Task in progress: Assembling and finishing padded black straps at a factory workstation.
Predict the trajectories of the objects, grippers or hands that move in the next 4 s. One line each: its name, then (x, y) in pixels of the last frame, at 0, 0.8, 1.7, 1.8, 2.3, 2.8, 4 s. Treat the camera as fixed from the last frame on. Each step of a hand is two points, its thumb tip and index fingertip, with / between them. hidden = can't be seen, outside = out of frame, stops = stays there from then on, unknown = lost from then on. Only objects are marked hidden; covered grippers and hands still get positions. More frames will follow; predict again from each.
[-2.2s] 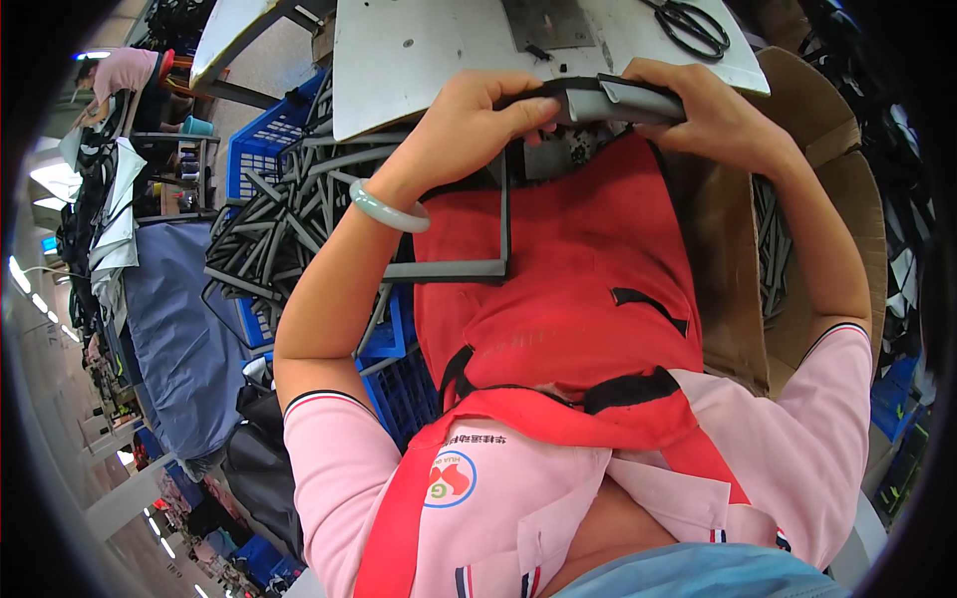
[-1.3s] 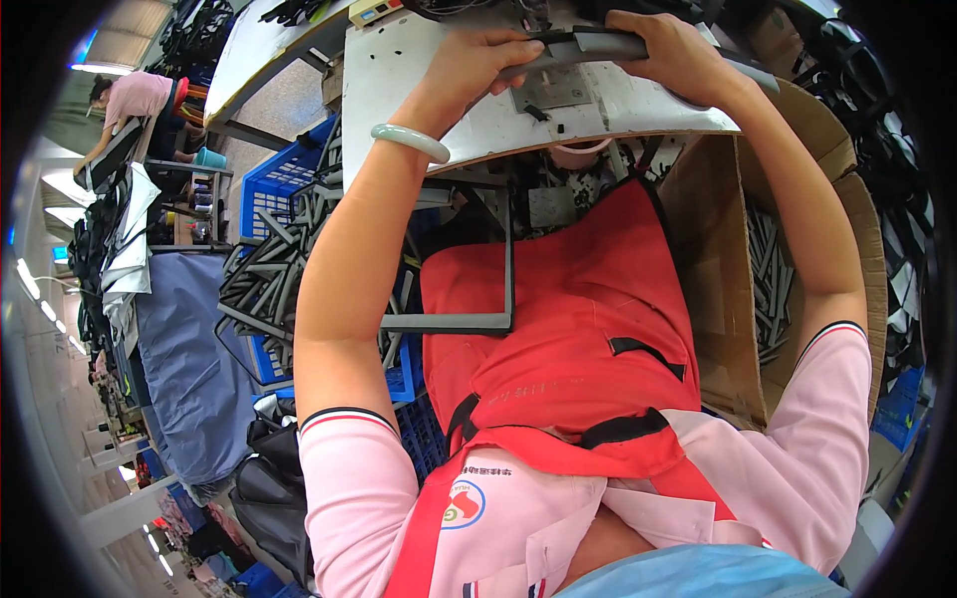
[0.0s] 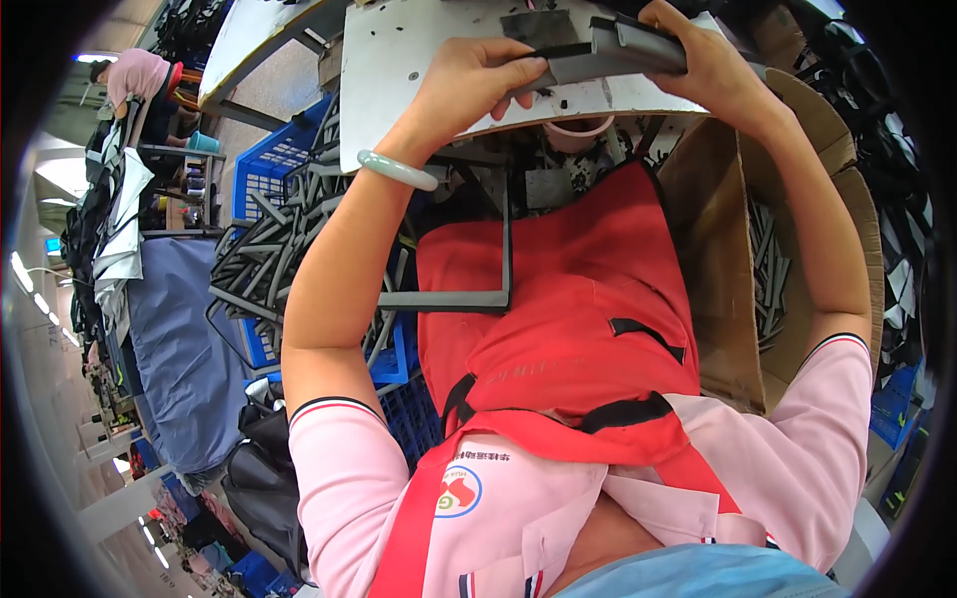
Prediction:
bundle of grey and black padded straps: (652, 49) (646, 0) (663, 66) (681, 47) (694, 15) (691, 19) (648, 98)
chain of linked grey and black padded straps: (511, 78) (511, 22) (511, 104) (514, 82) (515, 37) (507, 32) (505, 149)
left hand: (541, 66)/(541, 68) (534, 11)/(538, 14) (542, 101)/(539, 118) (546, 70)/(547, 86) (546, 27)/(546, 28) (529, 13)/(533, 25) (529, 134)/(532, 150)
right hand: (652, 71)/(654, 29) (640, 29)/outside (676, 95)/(666, 38) (686, 80)/(680, 20) (688, 57)/(684, 11) (683, 45)/outside (681, 114)/(673, 63)

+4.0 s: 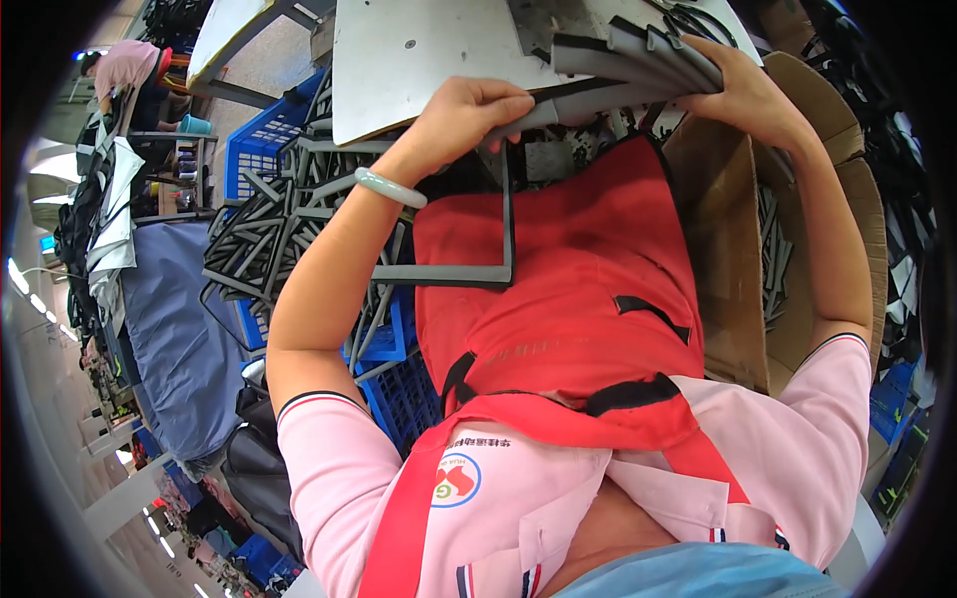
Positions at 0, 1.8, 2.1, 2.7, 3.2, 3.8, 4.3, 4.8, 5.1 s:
bundle of grey and black padded straps: (670, 66) (832, 239) (782, 238) (787, 251) (787, 251) hidden hidden hidden hidden
bundle of grey and black padded straps: hidden hidden hidden hidden hidden (649, 170) (695, 294) (680, 46) (666, 12)
chain of linked grey and black padded straps: (505, 120) (412, 107) (398, 105) (391, 108) (674, 205) (481, 198) (475, 260) (432, 67) (437, 35)
left hand: (532, 103)/(533, 121) (432, 44)/(427, 48) (409, 52)/(403, 55) (407, 52)/(396, 53) (693, 207)/(694, 193) (528, 193)/(528, 180) (685, 320)/(684, 312) (583, 39)/(571, 27) (558, 4)/(550, 9)
right hand: (690, 89)/(683, 37) (812, 206)/(807, 201) (739, 207)/(737, 211) (714, 203)/(713, 200) (651, 244)/(634, 195) (663, 172)/(657, 199) (642, 272)/(624, 200) (660, 55)/(651, 27) (630, 24)/outside

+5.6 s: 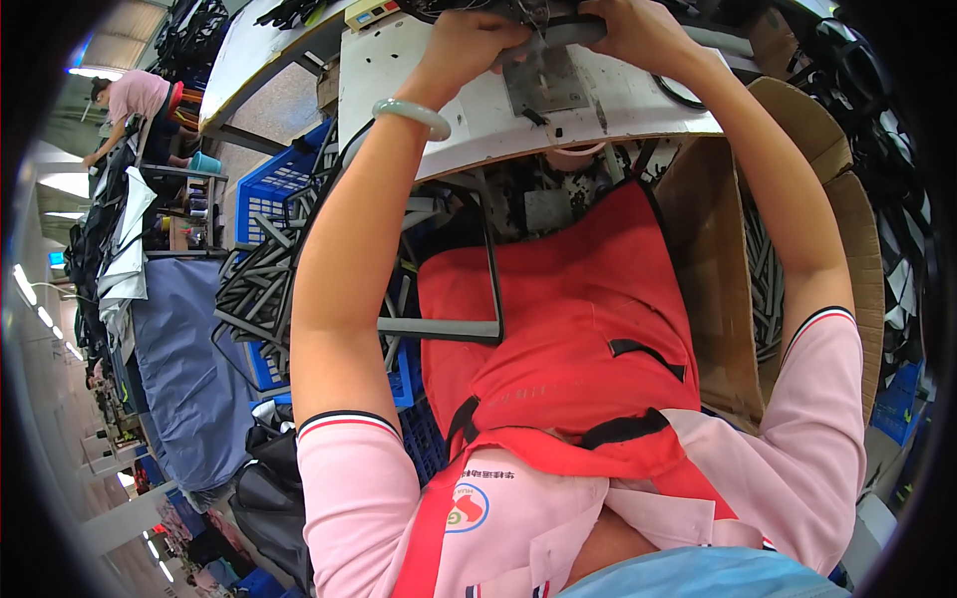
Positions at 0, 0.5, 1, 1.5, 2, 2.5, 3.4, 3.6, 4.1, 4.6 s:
bundle of grey and black padded straps: (595, 28) (612, 174) (654, 104) (652, 129) (653, 71) (616, 26) (622, 169) (625, 158) (664, 125) (665, 85)
chain of linked grey and black padded straps: (449, 63) (581, 169) (551, 213) (505, 194) (496, 101) (472, 75) (510, 182) (504, 204) (515, 175) (511, 112)
left hand: (526, 34)/(524, 38) (627, 116)/(607, 130) (586, 194)/(590, 203) (558, 174)/(566, 177) (538, 75)/(533, 76) (513, 40)/(518, 48) (581, 110)/(572, 103) (599, 114)/(594, 106) (527, 159)/(545, 116) (549, 95)/(545, 98)
right hand: (597, 46)/(596, 20) (528, 232)/(518, 216) (621, 123)/(632, 113) (636, 165)/(626, 121) (622, 84)/(620, 53) (602, 54)/(610, 25) (547, 212)/(531, 201) (547, 187)/(530, 172) (664, 143)/(646, 95) (652, 103)/(643, 64)

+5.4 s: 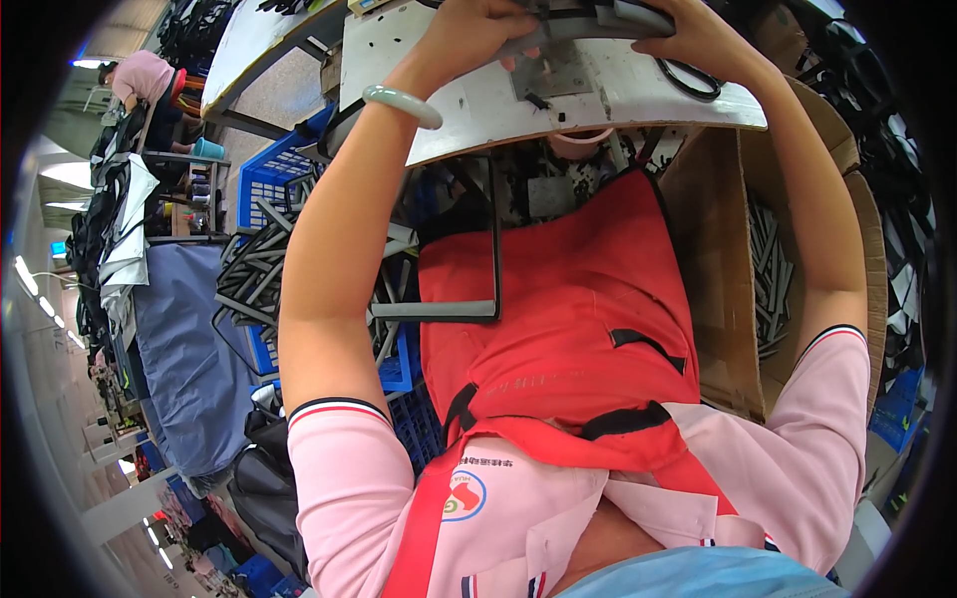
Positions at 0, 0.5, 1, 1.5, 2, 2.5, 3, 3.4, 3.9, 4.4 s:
bundle of grey and black padded straps: (652, 18) (655, 21) (608, 179) (591, 167) (666, 164) (613, 199) (672, 68) (662, 27) (653, 6) (628, 180)
chain of linked grey and black padded straps: (501, 45) (488, 44) (490, 180) (450, 229) (447, 241) (456, 213) (439, 131) (437, 92) (446, 60) (569, 147)
left hand: (527, 22)/(530, 37) (517, 11)/(516, 28) (566, 118)/(556, 103) (483, 215)/(484, 205) (492, 225)/(495, 218) (518, 206)/(524, 193) (550, 92)/(537, 83) (539, 47)/(526, 44) (514, 18)/(510, 29) (605, 91)/(593, 107)
right hand: (640, 49)/(642, 5) (649, 49)/(654, 9) (548, 213)/(533, 203) (600, 181)/(591, 152) (648, 200)/(642, 131) (609, 249)/(594, 195) (664, 98)/(671, 45) (653, 61)/(668, 12) (643, 34)/outside (550, 231)/(540, 217)

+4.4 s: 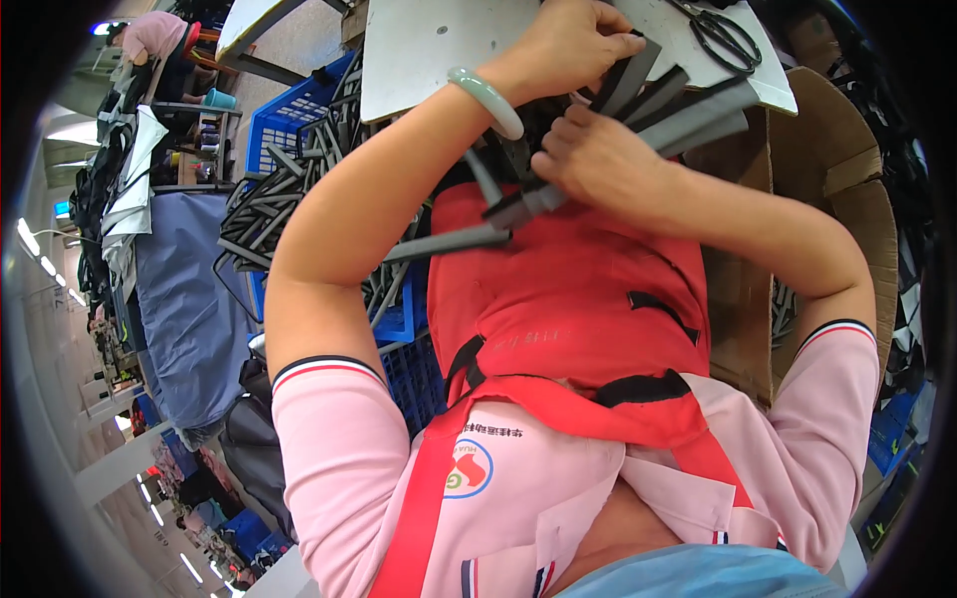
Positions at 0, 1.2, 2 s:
bundle of grey and black padded straps: (658, 138) (729, 13) (764, 65)
chain of linked grey and black padded straps: (601, 97) (495, 10) outside
left hand: (642, 47)/(628, 62) outside outside
right hand: (574, 180)/(565, 165) (694, 20)/(700, 6) (716, 28)/(715, 10)

